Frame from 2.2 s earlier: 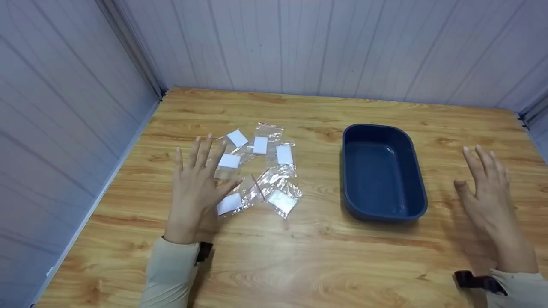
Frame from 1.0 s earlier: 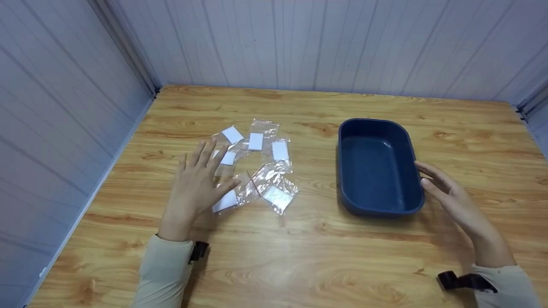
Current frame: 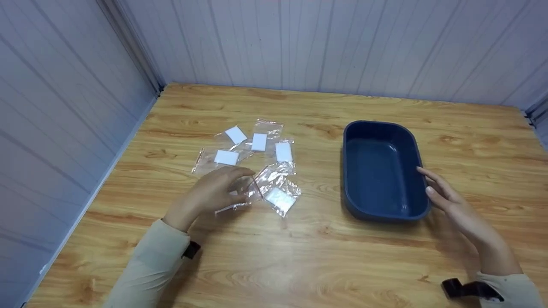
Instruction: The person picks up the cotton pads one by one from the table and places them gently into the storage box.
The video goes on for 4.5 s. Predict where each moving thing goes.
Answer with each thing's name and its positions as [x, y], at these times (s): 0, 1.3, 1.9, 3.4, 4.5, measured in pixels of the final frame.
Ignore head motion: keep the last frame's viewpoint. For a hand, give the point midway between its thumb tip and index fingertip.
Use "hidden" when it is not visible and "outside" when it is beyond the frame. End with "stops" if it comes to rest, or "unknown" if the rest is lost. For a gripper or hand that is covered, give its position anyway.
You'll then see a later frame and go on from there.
white cotton pad in clear bag: [235, 197] [232, 199] [257, 185] [347, 177] [381, 189]
left hand: [248, 184] [249, 188] [270, 172] [360, 161] [393, 173]

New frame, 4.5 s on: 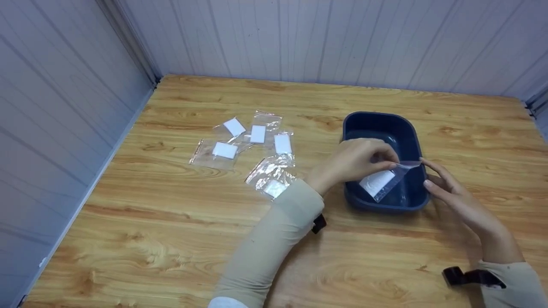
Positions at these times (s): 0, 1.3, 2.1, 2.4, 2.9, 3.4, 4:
left hand: [393, 164] [368, 169] [324, 164] [310, 167] [285, 170] [271, 171] [261, 175]

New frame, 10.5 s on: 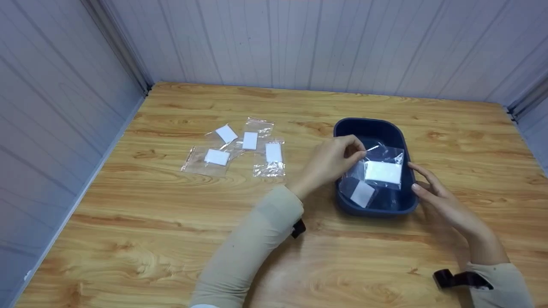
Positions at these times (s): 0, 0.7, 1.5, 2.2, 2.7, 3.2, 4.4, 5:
white cotton pad in clear bag: [380, 170] [383, 177] [373, 199] stops
left hand: [362, 152] [365, 158] [356, 151] [323, 148] [303, 153] [289, 157] [272, 168] [276, 164]

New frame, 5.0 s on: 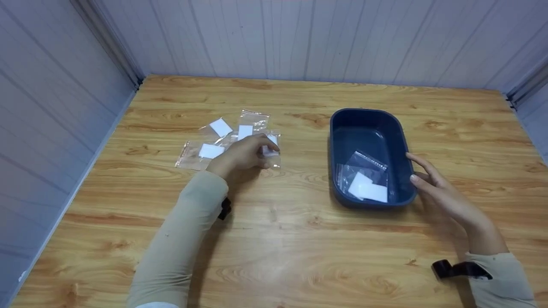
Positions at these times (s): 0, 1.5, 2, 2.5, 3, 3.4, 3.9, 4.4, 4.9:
white cotton pad in clear bag: [271, 148] [272, 152] [276, 148] [288, 145] [296, 142] [307, 138] [334, 140] [354, 149] [360, 156]
left hand: [272, 157] [277, 150] [285, 141] [296, 135] [305, 131] [317, 129] [340, 134] [361, 143] [368, 148]

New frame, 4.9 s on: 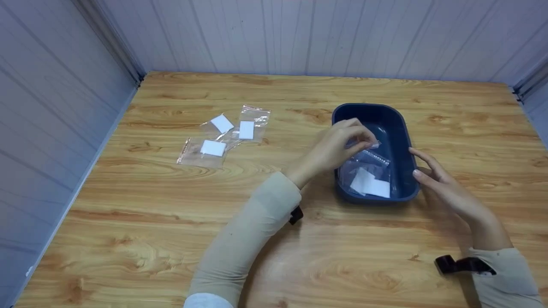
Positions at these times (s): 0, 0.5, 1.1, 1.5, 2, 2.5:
white cotton pad in clear bag: [361, 151] [361, 155] [358, 170] stops
left hand: [370, 143] [364, 144] [361, 144] [350, 144] [327, 139] [302, 139]

